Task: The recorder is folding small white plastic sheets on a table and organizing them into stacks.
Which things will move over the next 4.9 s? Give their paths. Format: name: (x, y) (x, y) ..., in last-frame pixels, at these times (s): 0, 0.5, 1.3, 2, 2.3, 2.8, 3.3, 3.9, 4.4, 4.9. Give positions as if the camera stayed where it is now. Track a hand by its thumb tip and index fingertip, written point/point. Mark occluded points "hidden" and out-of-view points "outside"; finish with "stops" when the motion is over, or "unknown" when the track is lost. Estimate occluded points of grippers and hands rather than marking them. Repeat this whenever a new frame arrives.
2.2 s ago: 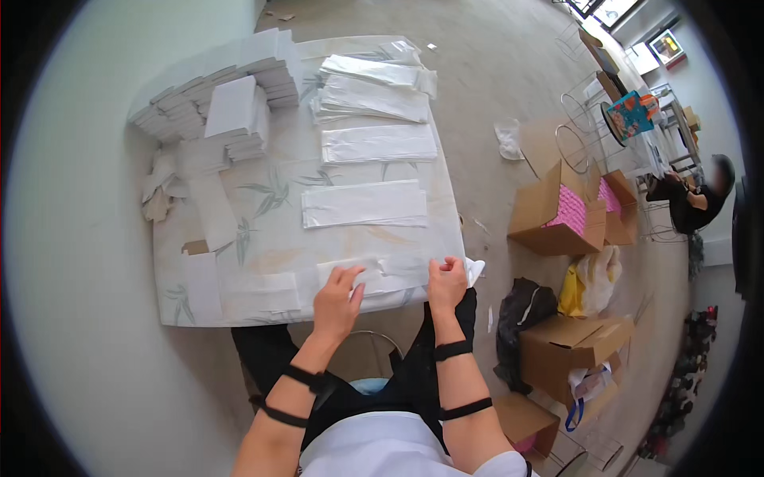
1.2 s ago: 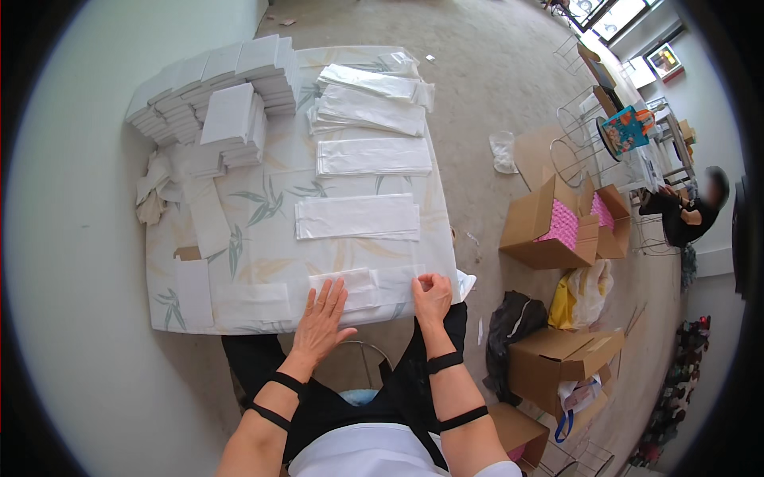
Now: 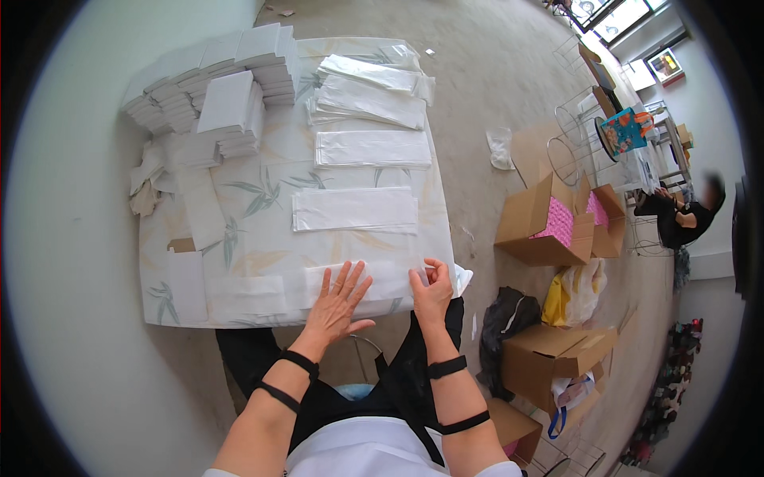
white plastic sheet: (334, 284) (317, 287) (318, 288) (282, 291) (267, 306) (326, 294) (337, 287) (352, 282) (337, 286) (333, 285)
left hand: (371, 323)/(368, 280) (327, 284)/(305, 271) (314, 288)/(292, 269) (232, 307)/(222, 310) (250, 304)/(244, 309) (290, 328)/(278, 298) (289, 316)/(293, 288) (292, 318)/(302, 292) (292, 319)/(303, 293) (302, 297)/(297, 293)
right hand: (412, 272)/(426, 261) (352, 297)/(360, 281) (367, 276)/(374, 279) (393, 321)/(394, 321) (335, 329)/(340, 322) (384, 273)/(387, 271) (405, 269)/(406, 266) (409, 266)/(420, 264) (345, 288)/(347, 281) (330, 288)/(329, 281)

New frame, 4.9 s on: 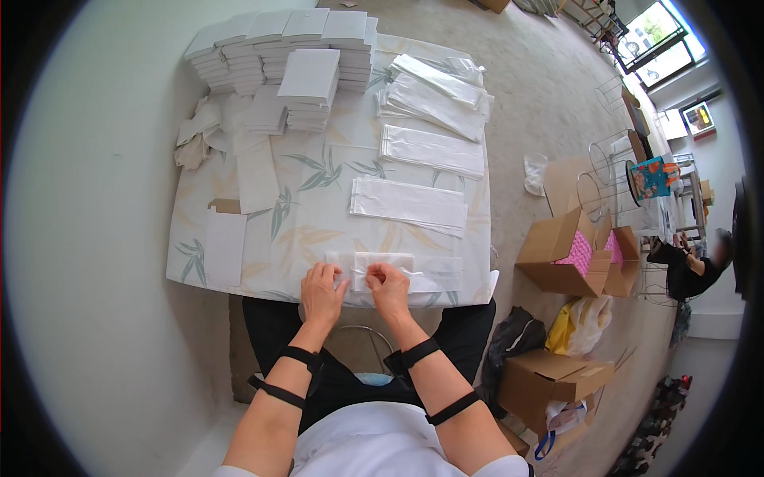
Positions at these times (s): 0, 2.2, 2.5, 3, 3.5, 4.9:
white plastic sheet: (407, 205) (407, 205) (407, 205) (404, 202) (399, 199) (367, 301)
left hand: (342, 280)/(339, 275) (338, 272)/(334, 263) (334, 260)/(332, 253) (369, 200)/(356, 203) (344, 200)/(348, 201) (348, 318)/(342, 314)
right hand: (370, 275)/(370, 269) (423, 240)/(424, 242) (383, 210)/(391, 209) (391, 208)/(396, 212) (404, 205)/(381, 201) (411, 301)/(420, 280)

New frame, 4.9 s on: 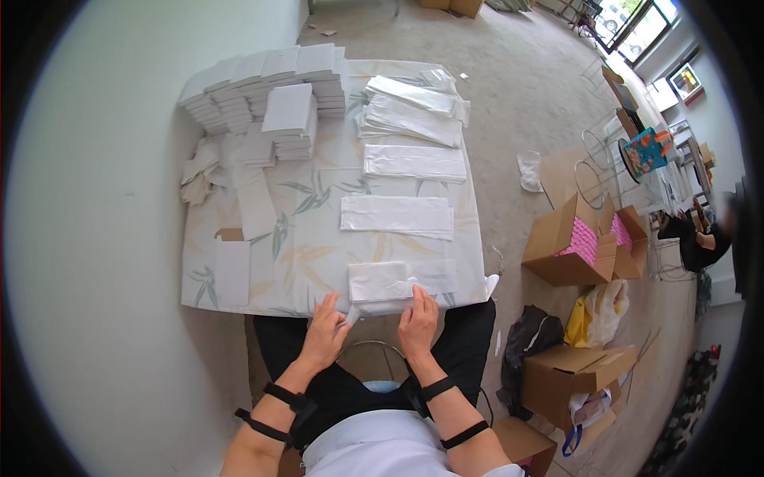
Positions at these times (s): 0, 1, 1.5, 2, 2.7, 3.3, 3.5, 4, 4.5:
white plastic sheet: (364, 309) (374, 308) (324, 316) (304, 321) (350, 286) (356, 283) stops
left hand: (349, 328)/(343, 324) (352, 319)/(349, 315) (299, 309)/(309, 301) (243, 303)/(263, 289) (286, 288)/(289, 290) (297, 290)/(287, 286) (309, 288)/(300, 279) (394, 305)/(388, 292) (383, 300)/(379, 295)
right hand: (409, 307)/(415, 286) (404, 305)/(400, 285) (399, 315)/(377, 296) (351, 312)/(324, 308) (399, 284)/(413, 268) (398, 282)/(418, 260) (400, 282)/(419, 261) (417, 276)/(423, 268) (405, 289)/(405, 282)

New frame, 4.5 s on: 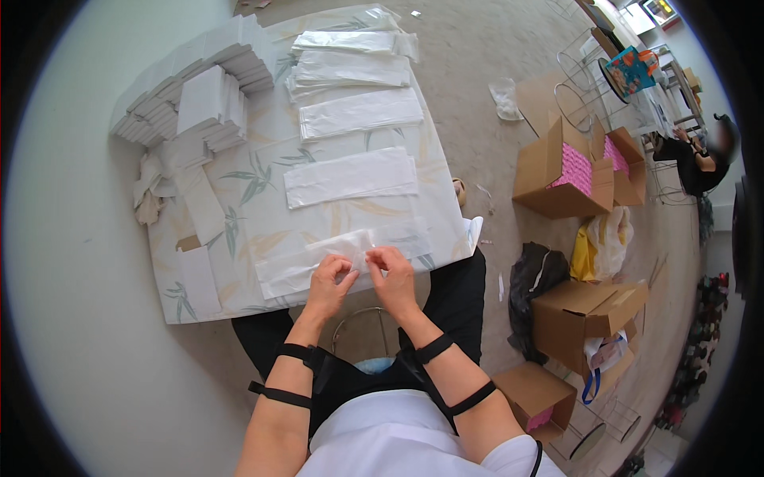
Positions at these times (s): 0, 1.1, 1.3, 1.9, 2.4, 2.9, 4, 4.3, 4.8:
white plastic sheet: (322, 265) (323, 261) (324, 259) (323, 262) (328, 260) (329, 260) (326, 259) (336, 258) (342, 258)
left hand: (355, 274)/(349, 270) (353, 274)/(351, 273) (355, 269)/(350, 269) (355, 260)/(352, 262) (348, 260)/(346, 263) (346, 259)/(346, 262) (324, 287)/(316, 235) (337, 279)/(331, 248) (362, 268)/(355, 239)
right hand: (375, 258)/(373, 250) (362, 266)/(368, 247) (365, 259)/(371, 238) (361, 259)/(370, 240) (375, 257)/(386, 237) (373, 249)/(370, 237) (368, 275)/(347, 233) (405, 242)/(421, 219) (422, 240)/(437, 235)

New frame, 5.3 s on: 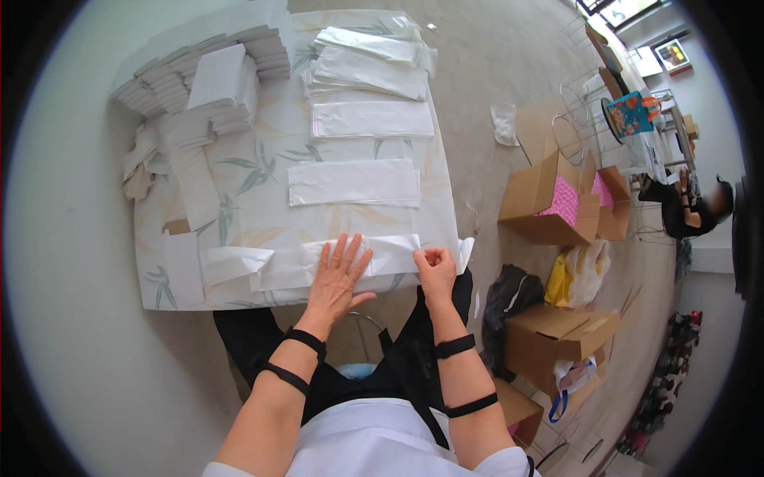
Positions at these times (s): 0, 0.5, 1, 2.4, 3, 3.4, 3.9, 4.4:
white plastic sheet: (337, 261) (306, 263) (315, 263) (292, 269) (277, 253) (336, 263) (344, 261) (350, 260)
left hand: (371, 297)/(368, 249) (350, 266)/(327, 243) (320, 259)/(288, 237) (274, 286)/(249, 280) (298, 262)/(291, 259) (297, 296)/(296, 268) (287, 296)/(295, 269) (286, 297)/(298, 272)
right hand: (414, 253)/(422, 251) (356, 271)/(369, 251) (371, 257)/(378, 260) (378, 258)/(383, 261) (291, 279)/(315, 238) (380, 244)/(386, 239) (398, 247)/(406, 246) (411, 243)/(425, 228)

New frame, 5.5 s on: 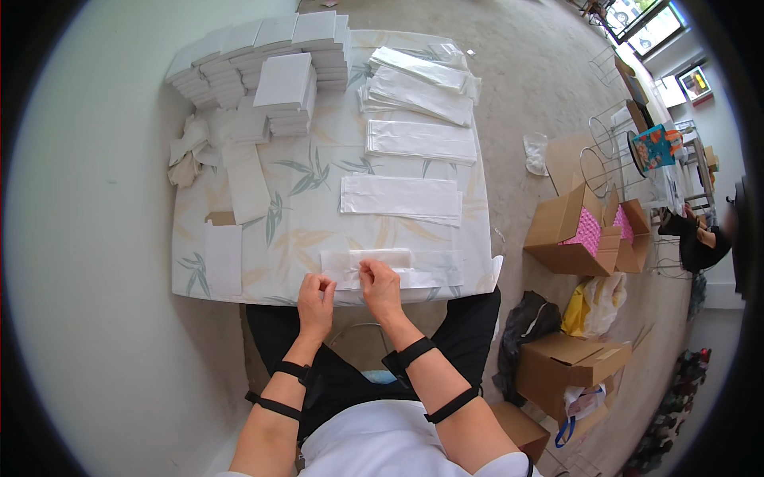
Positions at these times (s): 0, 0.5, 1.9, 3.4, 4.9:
left hand: (339, 289)/(333, 286) (345, 289)/(341, 285) (357, 285)/(352, 284) (346, 278)/(338, 255) (341, 214)/(337, 207)
right hand: (364, 271)/(364, 262) (363, 269)/(363, 261) (367, 267)/(370, 275) (423, 262)/(435, 251) (377, 205)/(385, 200)

